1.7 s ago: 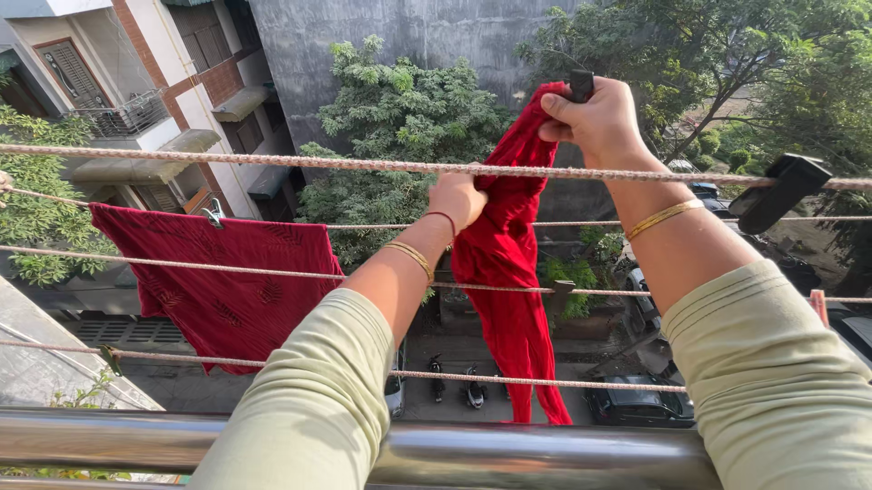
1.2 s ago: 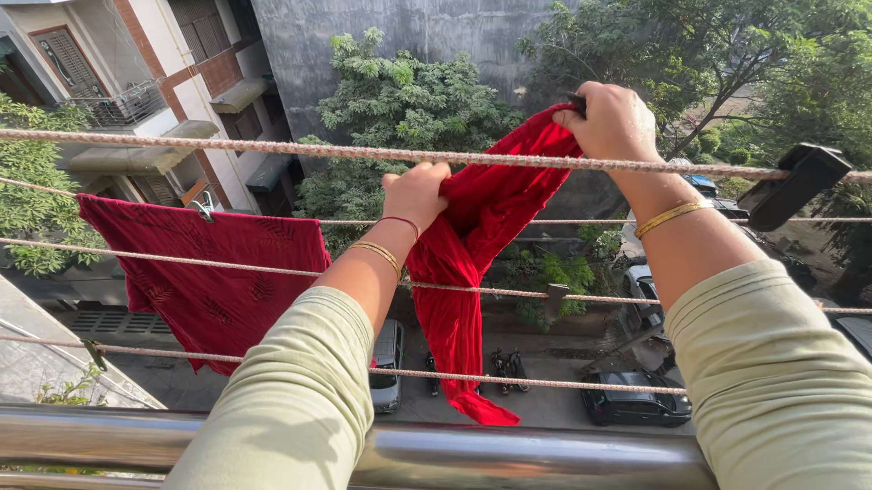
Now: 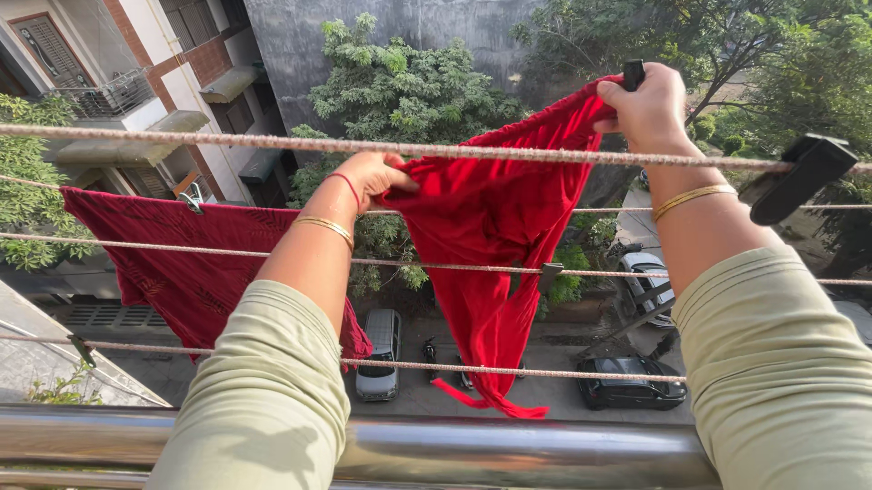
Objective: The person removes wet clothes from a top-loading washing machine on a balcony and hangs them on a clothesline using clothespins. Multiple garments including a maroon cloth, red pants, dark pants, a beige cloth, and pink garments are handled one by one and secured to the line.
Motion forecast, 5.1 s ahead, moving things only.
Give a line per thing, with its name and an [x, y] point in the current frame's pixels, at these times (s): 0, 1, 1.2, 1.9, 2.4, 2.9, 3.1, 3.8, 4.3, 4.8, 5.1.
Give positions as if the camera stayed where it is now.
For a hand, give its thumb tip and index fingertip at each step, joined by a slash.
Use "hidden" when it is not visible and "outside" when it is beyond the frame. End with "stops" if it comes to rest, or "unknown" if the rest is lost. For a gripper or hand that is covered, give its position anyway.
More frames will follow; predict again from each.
red pants: [490, 245] [479, 261] [459, 263] [455, 247] [496, 233] [493, 227] [473, 185] [459, 287] [499, 244] [469, 235] [491, 252]
black clothespin: [632, 76] [575, 148] [550, 180] [576, 187] [647, 88] [644, 70] [601, 48] [646, 110] [671, 145] [659, 155] [634, 149]
left hand: [412, 181]/[408, 171] [397, 110]/[397, 108] [408, 112]/[401, 103] [378, 85]/[368, 75] [376, 166]/[377, 147] [361, 112]/[354, 115] [372, 94]/[351, 42] [354, 253]/[340, 241] [364, 244]/[348, 225] [281, 161]/[287, 154] [370, 235]/[364, 216]
right hand: [597, 82]/[608, 90] [559, 169]/[560, 164] [536, 193]/[535, 190] [565, 210]/[561, 197] [630, 116]/[639, 87] [630, 99]/[639, 93] [577, 76]/[587, 46] [561, 241]/[574, 252] [639, 163]/[652, 160] [636, 170]/[648, 166] [609, 162]/[622, 160]

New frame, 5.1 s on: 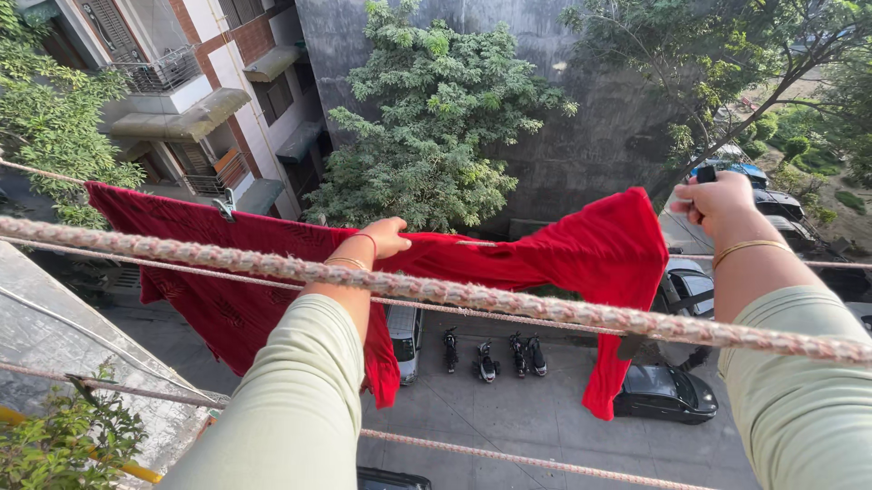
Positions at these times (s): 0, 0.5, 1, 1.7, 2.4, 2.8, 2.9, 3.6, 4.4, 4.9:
red pants: [531, 272] [495, 333] [498, 304] [476, 324] [472, 327] [483, 338] stops
black clothespin: [704, 176] [550, 224] [509, 251] [486, 240] hidden hidden hidden hidden hidden hidden
left hand: [407, 244]/[401, 223] [429, 263]/[428, 252] [438, 262]/[433, 256] [467, 275]/[466, 263] [466, 271]/[467, 268] [564, 274]/[568, 271] [611, 313]/[618, 311] unknown
right hand: [674, 187]/[689, 186] [542, 239]/[551, 231] [506, 262]/[509, 249] [491, 244]/[494, 231] [517, 283]/[512, 268] [634, 290]/[639, 265] [702, 328]/[690, 297] outside unknown

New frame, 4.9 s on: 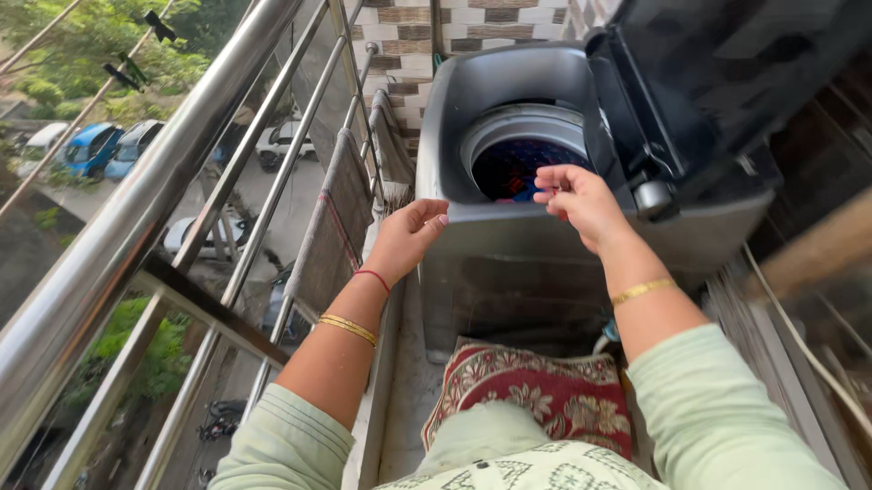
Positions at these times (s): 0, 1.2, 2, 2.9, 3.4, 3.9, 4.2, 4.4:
dark navy pants: hidden [599, 229] [525, 206] [369, 193] outside outside outside outside
left hand: [445, 218]/[447, 205] [480, 155]/[483, 154] [477, 158]/[483, 156] [311, 292]/[256, 244] outside unknown
right hand: [554, 203]/[542, 178] [571, 251]/[581, 248] [525, 197]/[525, 195] outside outside outside outside outside

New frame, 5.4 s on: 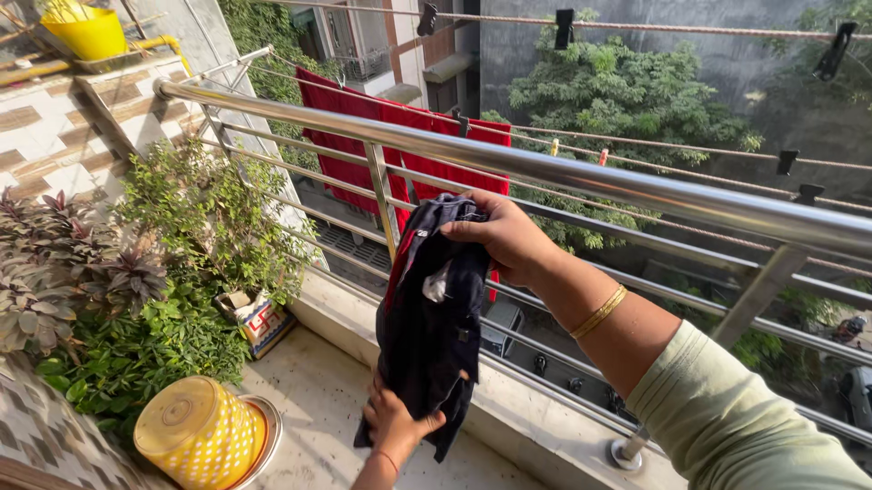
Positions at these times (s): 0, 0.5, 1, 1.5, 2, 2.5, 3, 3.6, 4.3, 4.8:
dark navy pants: [433, 313] [496, 93] [679, 26] [715, 85] [717, 121] [690, 133] [664, 169] [583, 210] [580, 234] [580, 244]
red clothespin: hidden hidden hidden hidden hidden hidden [807, 81] [718, 135] [650, 176] [628, 203]
left hand: [444, 405]/[374, 359] [388, 124]/[396, 115] [539, 52]/[543, 53] [620, 167]/[617, 144] [666, 119]/[668, 115] [606, 138]/[613, 116] [597, 147]/[578, 157] [537, 162]/[544, 153] [508, 195]/[509, 189] [514, 183]/[512, 181]
right hand: [448, 227]/[447, 205] [637, 41]/[635, 43] outside [854, 23]/[870, 15] [857, 25]/outside outside [835, 62]/[850, 62] [769, 165]/[769, 161] [653, 185]/[656, 181] [627, 227]/[633, 209]

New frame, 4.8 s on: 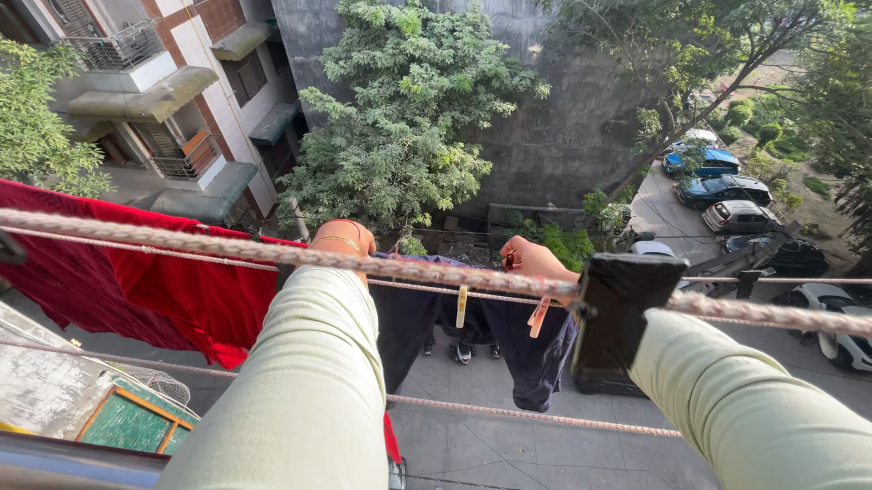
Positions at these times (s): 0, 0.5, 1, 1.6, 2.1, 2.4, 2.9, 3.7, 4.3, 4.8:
dark navy pants: [470, 320] [466, 284] stops
red clothespin: [508, 259] [543, 322] outside stops
left hand: [364, 253]/[360, 247] [642, 297]/[648, 269] outside outside outside outside outside outside outside outside
right hand: [508, 271]/[507, 246] [702, 280]/[686, 254] outside outside unknown

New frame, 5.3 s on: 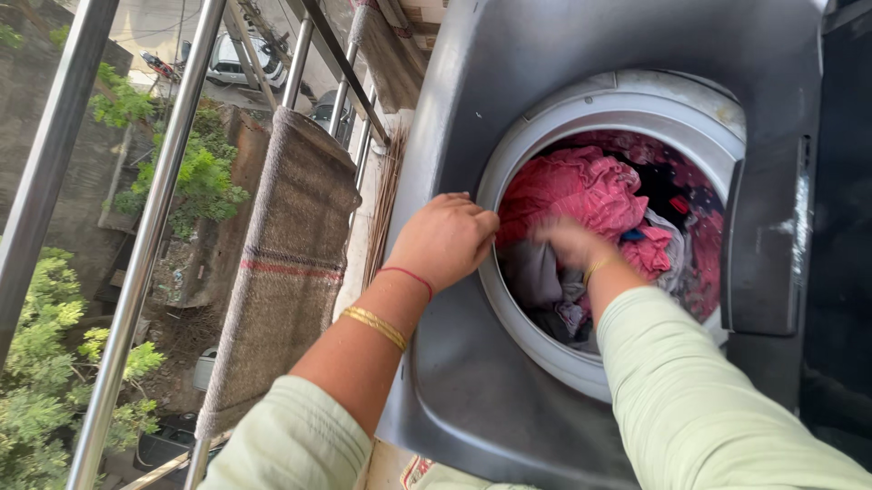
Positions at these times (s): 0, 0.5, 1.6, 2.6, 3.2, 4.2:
beige cloth: [534, 272] [446, 409] outside outside outside hidden
left hand: [486, 236]/[481, 235] [499, 270]/[505, 202] outside outside outside unknown
right hand: [529, 246]/[522, 241] [521, 283]/[491, 225] outside outside unknown

